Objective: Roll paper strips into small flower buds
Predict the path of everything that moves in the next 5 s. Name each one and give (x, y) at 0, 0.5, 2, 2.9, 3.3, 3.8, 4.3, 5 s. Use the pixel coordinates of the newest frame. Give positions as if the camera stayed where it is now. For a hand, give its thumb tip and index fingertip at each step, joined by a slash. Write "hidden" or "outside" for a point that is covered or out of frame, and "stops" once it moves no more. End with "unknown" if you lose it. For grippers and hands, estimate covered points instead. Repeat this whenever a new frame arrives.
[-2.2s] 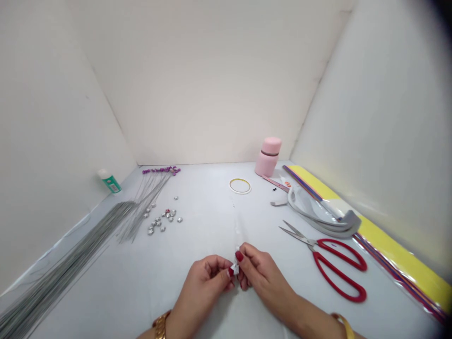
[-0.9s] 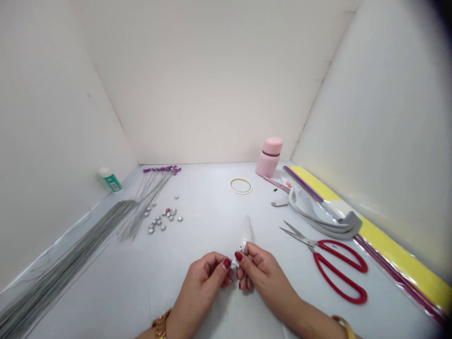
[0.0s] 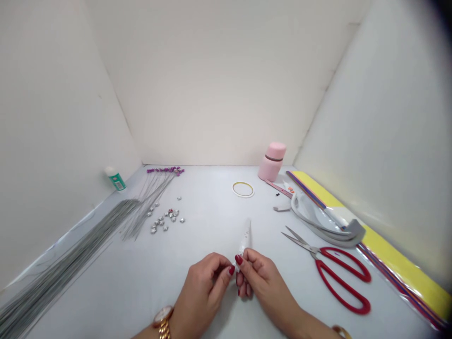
left hand: (227, 266)/(233, 280) (230, 266)/(237, 283) (225, 269)/(223, 284) (230, 263)/(231, 277) (226, 268)/(230, 284) (232, 259)/(233, 276) (230, 261)/(232, 278) (229, 262)/(228, 280)

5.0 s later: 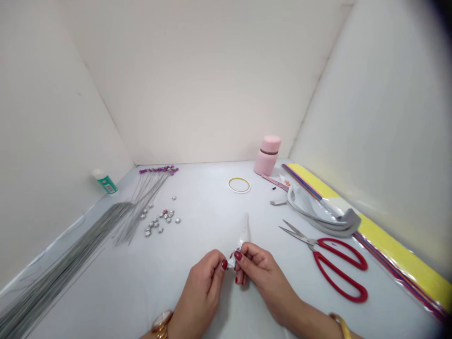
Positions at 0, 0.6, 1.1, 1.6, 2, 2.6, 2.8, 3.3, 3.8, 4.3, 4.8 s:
white fringed paper strip: (242, 241) (236, 242) (238, 238) (239, 239) (240, 241) (233, 238) (232, 239) (228, 240) (220, 246) (232, 264) (232, 264)
left hand: (226, 262)/(225, 280) (226, 263)/(230, 279) (223, 261)/(229, 274) (224, 270)/(231, 281) (229, 263)/(229, 272) (230, 259)/(226, 265) (227, 256)/(228, 264) (226, 256)/(230, 272) (232, 262)/(233, 278) (224, 267)/(234, 271) (225, 262)/(227, 276)
right hand: (236, 250)/(237, 268) (232, 254)/(231, 268) (232, 254)/(235, 269) (231, 254)/(234, 272) (235, 251)/(233, 269) (230, 255)/(235, 265) (231, 258)/(235, 267) (231, 261)/(232, 272) (232, 255)/(235, 265) (237, 257)/(237, 267) (236, 253)/(235, 264)

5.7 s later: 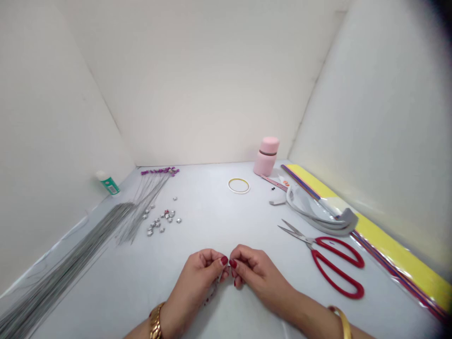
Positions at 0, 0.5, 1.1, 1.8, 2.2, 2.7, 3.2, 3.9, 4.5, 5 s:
white fringed paper strip: (222, 274) (225, 269) (216, 274) (218, 276) (224, 270) (223, 264) (225, 263) (210, 245) (215, 247) (220, 249)
left hand: (230, 258)/(227, 273) (230, 259)/(226, 273) (225, 253)/(222, 268) (225, 257)/(223, 271) (226, 259)/(225, 275) (231, 265)/(234, 268) (231, 265)/(228, 260) (224, 265)/(232, 256) (230, 259)/(232, 266) (227, 255)/(229, 264)
right hand: (232, 261)/(231, 273) (231, 260)/(235, 271) (230, 256)/(230, 267) (228, 258)/(230, 269) (228, 261)/(231, 271) (232, 258)/(234, 269) (230, 265)/(233, 271) (236, 251)/(235, 261) (233, 257)/(233, 266) (229, 261)/(231, 268)

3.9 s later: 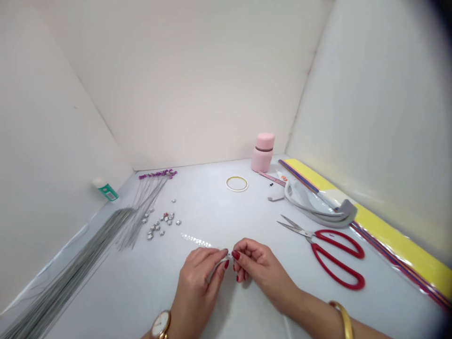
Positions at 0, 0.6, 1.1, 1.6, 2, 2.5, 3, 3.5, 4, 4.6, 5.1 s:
white fringed paper strip: (208, 246) (213, 247) (218, 249) (224, 248) (224, 251) (226, 248) (231, 248) (228, 252) stops
left hand: (223, 265)/(230, 255) (229, 258)/(231, 266) (226, 255)/(228, 263) (224, 259)/(228, 264) (221, 263)/(232, 260) (227, 259)/(232, 262) (224, 257)/(229, 261) (222, 256)/(231, 254) (226, 254)/(228, 256) (222, 261)/(226, 260) (225, 255)/(226, 259)
right hand: (234, 250)/(234, 260) (231, 256)/(232, 265) (228, 260)/(230, 268) (228, 260)/(230, 273) (231, 256)/(228, 266) (230, 255)/(229, 270) (229, 261)/(228, 271) (229, 254)/(228, 270) (229, 256)/(229, 270) (227, 257)/(227, 269) (228, 259)/(228, 273)

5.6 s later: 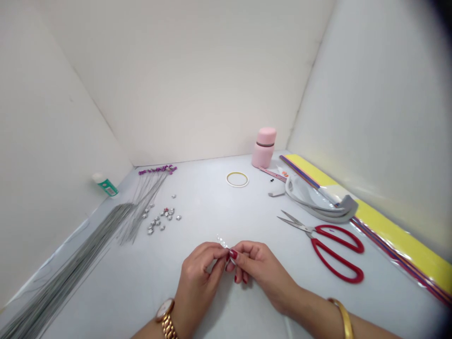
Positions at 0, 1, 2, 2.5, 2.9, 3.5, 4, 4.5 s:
left hand: (223, 258)/(232, 259) (223, 251)/(230, 255) (228, 252)/(232, 256) (225, 247)/(226, 251) (223, 255)/(230, 257) (227, 250)/(230, 254) (225, 247)/(227, 252) (223, 248)/(227, 253)

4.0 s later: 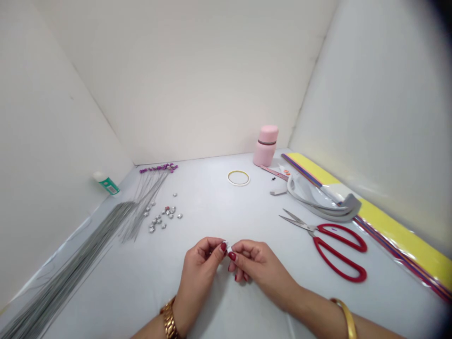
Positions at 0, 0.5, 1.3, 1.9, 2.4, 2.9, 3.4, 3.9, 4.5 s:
white fringed paper strip: (229, 249) (229, 250) (232, 257) (230, 251) (232, 252) (230, 248) (232, 254) (232, 256) (230, 252)
left hand: (226, 245)/(228, 250) (225, 246)/(228, 251) (230, 248)/(231, 255) (226, 247)/(227, 251) (227, 255)/(234, 259) (227, 246)/(230, 251) (227, 256)/(235, 253) (228, 250)/(232, 253) (227, 248)/(229, 253)

